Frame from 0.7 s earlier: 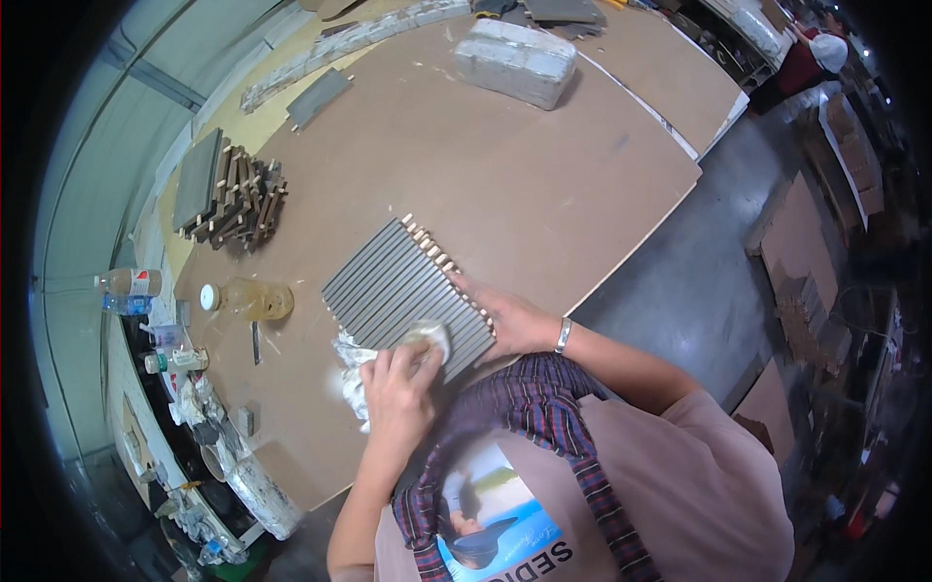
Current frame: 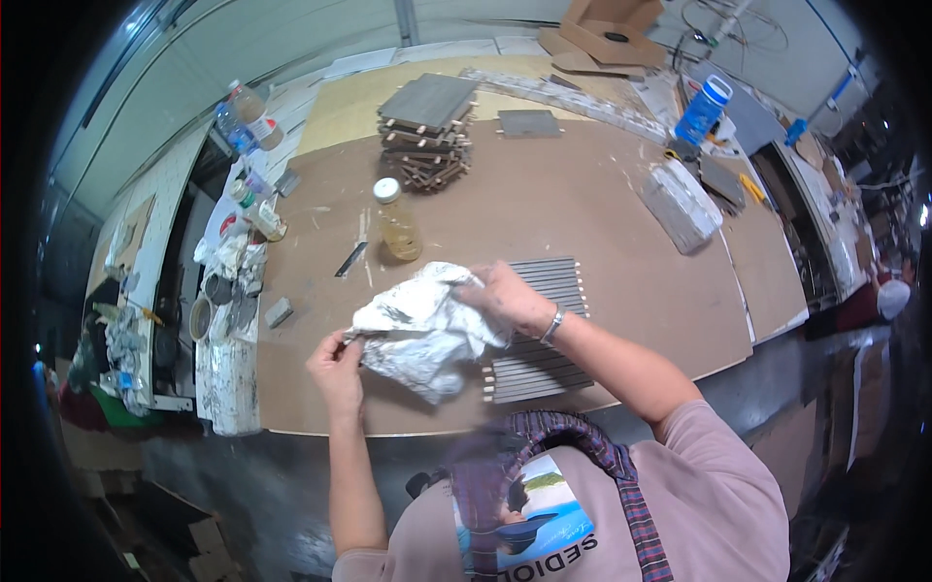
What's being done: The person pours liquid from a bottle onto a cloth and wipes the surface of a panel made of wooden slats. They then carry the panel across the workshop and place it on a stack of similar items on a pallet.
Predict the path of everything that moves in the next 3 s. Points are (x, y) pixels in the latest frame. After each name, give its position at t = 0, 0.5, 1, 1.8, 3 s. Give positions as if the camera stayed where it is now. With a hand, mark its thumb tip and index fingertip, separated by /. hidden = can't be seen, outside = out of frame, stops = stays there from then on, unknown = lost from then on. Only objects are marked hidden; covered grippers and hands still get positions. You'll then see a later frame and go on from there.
stained white cloth: (425, 329) (374, 334) (362, 344) (315, 286) (394, 350)
left hand: (358, 341)/(356, 330) (325, 338)/(330, 330) (311, 343)/(307, 339) (216, 296)/(217, 291) (377, 383)/(369, 377)
right hand: (451, 289)/(445, 288) (399, 296)/(387, 256) (371, 291)/(371, 287) (380, 197)/(365, 189) (430, 378)/(446, 374)

